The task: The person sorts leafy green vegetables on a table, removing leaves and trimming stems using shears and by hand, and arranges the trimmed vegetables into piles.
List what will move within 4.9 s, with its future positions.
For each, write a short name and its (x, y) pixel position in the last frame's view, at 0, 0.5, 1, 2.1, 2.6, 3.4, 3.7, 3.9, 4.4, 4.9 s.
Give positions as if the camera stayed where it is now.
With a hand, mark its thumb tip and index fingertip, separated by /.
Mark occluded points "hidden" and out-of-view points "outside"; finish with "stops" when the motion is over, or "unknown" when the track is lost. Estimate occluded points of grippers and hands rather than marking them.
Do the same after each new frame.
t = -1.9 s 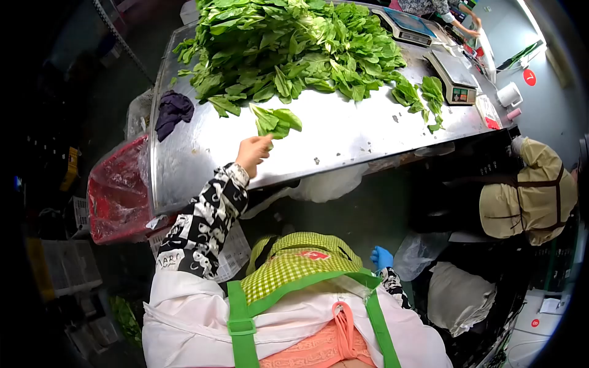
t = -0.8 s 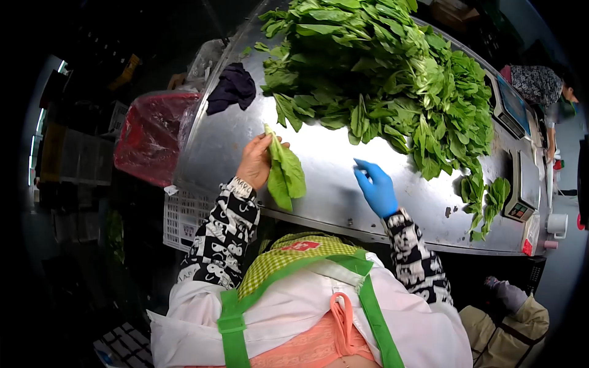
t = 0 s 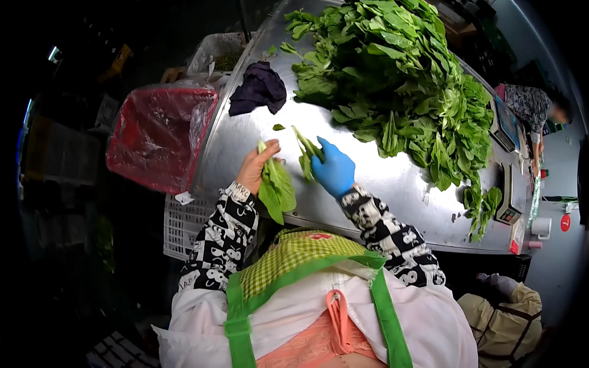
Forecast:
bunch of leafy greens: (275, 186) (294, 195) (270, 211) (328, 187) (342, 188) (304, 182) (285, 193) (288, 200) (295, 198) (339, 201)
left hand: (273, 146)/(273, 143) (314, 163)/(322, 159) (290, 183)/(293, 187) (363, 174)/(356, 172) (366, 163)/(365, 163) (316, 145)/(321, 145) (296, 155)/(299, 159) (303, 165)/(304, 170) (314, 169)/(311, 169) (365, 175)/(358, 171)
right hand: (315, 156)/(319, 138) (344, 171)/(346, 143) (306, 170)/(304, 165) (360, 191)/(359, 179) (394, 174)/(397, 164) (385, 159)/(389, 155) (366, 150)/(375, 150) (347, 124)/(350, 120) (368, 184)/(367, 181) (366, 182)/(364, 180)

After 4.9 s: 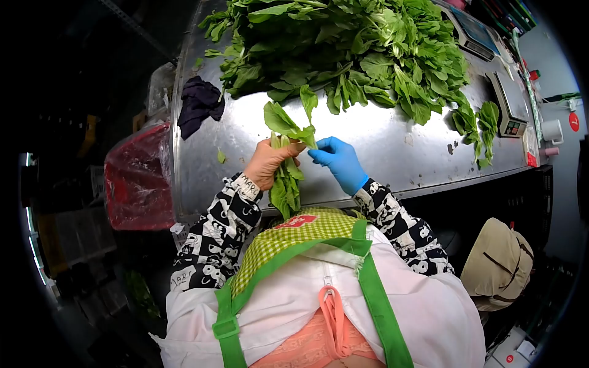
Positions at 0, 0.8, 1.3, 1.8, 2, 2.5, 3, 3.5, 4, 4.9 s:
bunch of leafy greens: (285, 182) (265, 182) (253, 184) (243, 188) (243, 191) (228, 186) (266, 172) (268, 153) (266, 153) (269, 171)
left hand: (302, 145)/(298, 142) (261, 146)/(265, 142) (242, 151)/(244, 149) (230, 160)/(232, 158) (228, 162)/(232, 160) (204, 161)/(206, 161) (278, 160)/(277, 160) (294, 164)/(304, 157) (299, 163)/(298, 162) (308, 194)/(304, 158)
right hand: (312, 150)/(314, 148) (279, 140)/(272, 149) (248, 156)/(253, 152) (240, 156)/(240, 160) (237, 165)/(238, 167) (214, 141)/(220, 131) (324, 160)/(331, 144) (346, 156)/(347, 157) (333, 95)/(358, 84) (328, 118)/(321, 112)

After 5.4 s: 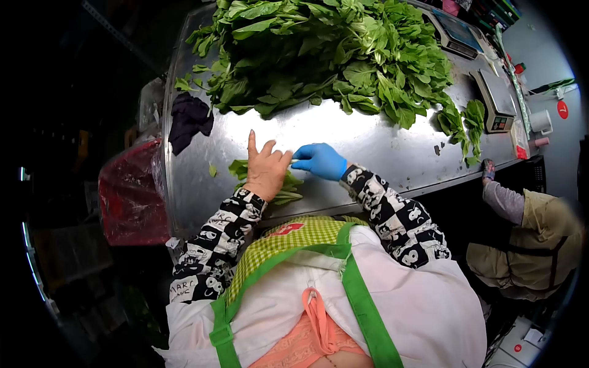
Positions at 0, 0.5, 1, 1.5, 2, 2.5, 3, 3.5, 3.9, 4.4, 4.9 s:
left hand: (280, 162)/(290, 149) (274, 171)/(281, 151) (301, 155)/(304, 139) (317, 204)/(310, 193) (288, 272)/(286, 268) (288, 304)/(291, 305) (284, 307)/(285, 307) (283, 306)/(282, 306) (280, 304)/(280, 303) (257, 287)/(257, 285) (229, 223)/(226, 222)
right hand: (295, 163)/(295, 156) (337, 77)/(333, 76) (316, 142)/(311, 142) (321, 186)/(315, 184) (309, 257)/(313, 256) (296, 256)/(292, 248) (269, 209)/(270, 207) (271, 209)/(269, 207) (267, 208)/(268, 205) (286, 226)/(278, 217) (277, 229)/(271, 208)

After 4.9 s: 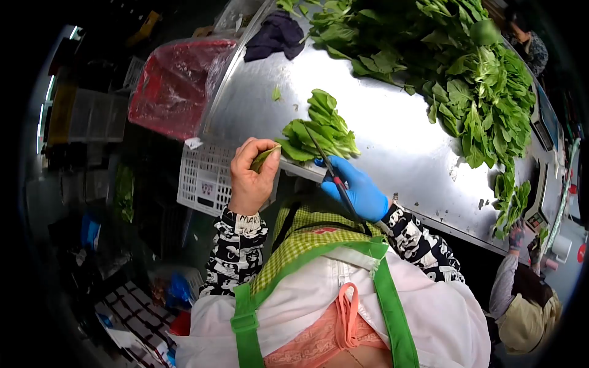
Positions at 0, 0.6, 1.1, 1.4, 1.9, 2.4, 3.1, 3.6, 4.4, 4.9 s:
bunch of leafy greens: (319, 132) (319, 132) (319, 132) (319, 132) (319, 132) (319, 132) (319, 132) (325, 134) (326, 137) (329, 142)
red and black shears: (335, 178) (284, 114) (281, 114) (278, 111) (403, 123) (432, 154) (435, 156) stops
left hand: (276, 152)/(273, 149) (254, 84)/(262, 87) (255, 86)/(258, 90) (251, 85)/(256, 89) (244, 77)/(242, 80) (278, 102)/(281, 91) (336, 171)/(346, 166) (327, 171)/(335, 139) (321, 167)/(350, 127) (327, 154)/(342, 129)
right hand: (321, 186)/(326, 161) (279, 129)/(282, 116) (275, 127)/(276, 116) (271, 124)/(275, 116) (400, 128)/(411, 119) (424, 165)/(437, 158) (363, 158)/(367, 146) (370, 154)/(371, 146) (358, 145)/(359, 133) (424, 175)/(444, 171)

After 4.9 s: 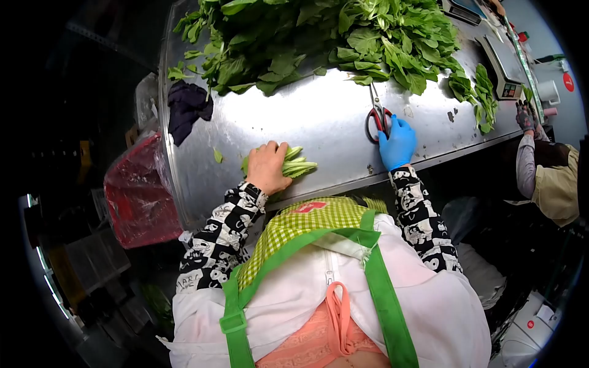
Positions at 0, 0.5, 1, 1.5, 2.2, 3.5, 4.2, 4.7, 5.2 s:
bunch of leafy greens: (283, 164) (276, 155) (264, 144) (262, 142) (261, 144) (266, 152) (295, 156) (305, 152) (278, 173)
red and black shears: (378, 115) (364, 125) (323, 154) (317, 160) (308, 165) (362, 109) stops
left hand: (287, 177)/(284, 150) (280, 161)/(270, 142) (272, 150)/(261, 130) (266, 147)/(255, 129) (265, 150)/(254, 131) (271, 138)/(261, 125) (265, 121)/(295, 123) (277, 123)/(295, 124) (272, 147)/(275, 130)
right hand: (380, 133)/(395, 118) (368, 142)/(371, 120) (317, 174)/(324, 137) (313, 176)/(322, 145) (301, 176)/(307, 159) (296, 93)/(288, 73) (269, 101)/(260, 106) (311, 110)/(310, 123) (352, 160)/(357, 150)

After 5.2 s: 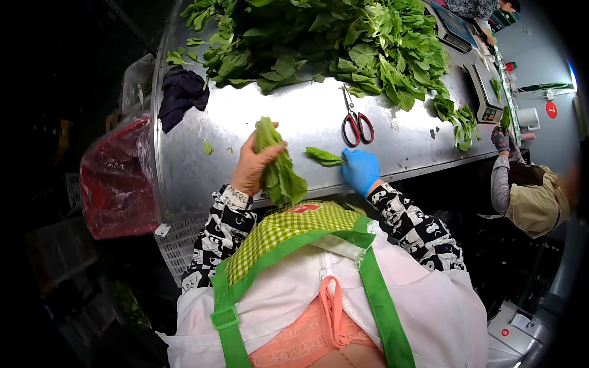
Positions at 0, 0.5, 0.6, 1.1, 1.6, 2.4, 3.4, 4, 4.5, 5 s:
bunch of leafy greens: (278, 167) (293, 164) (291, 162) (330, 163) (338, 156) (376, 155) (404, 135) stops
red and black shears: (354, 121) (354, 121) (354, 121) (354, 121) (354, 121) (354, 121) (354, 121) (358, 119) (365, 150) (365, 150)
left hand: (278, 141)/(278, 126) (306, 173)/(301, 152) (308, 173)/(299, 152) (304, 136)/(325, 138) (292, 146)/(324, 138) (375, 134)/(386, 136) (310, 164)/(317, 147) (241, 154)/(242, 143) (224, 167)/(211, 155) (214, 179)/(198, 171)
right hand: (342, 164)/(347, 156) (342, 166)/(327, 163) (332, 167)/(327, 165) (321, 131)/(322, 135) (299, 140)/(321, 140) (369, 163)/(382, 133) (364, 120)/(372, 101) (357, 134)/(360, 118) (331, 104)/(346, 84) (216, 151)/(216, 122)

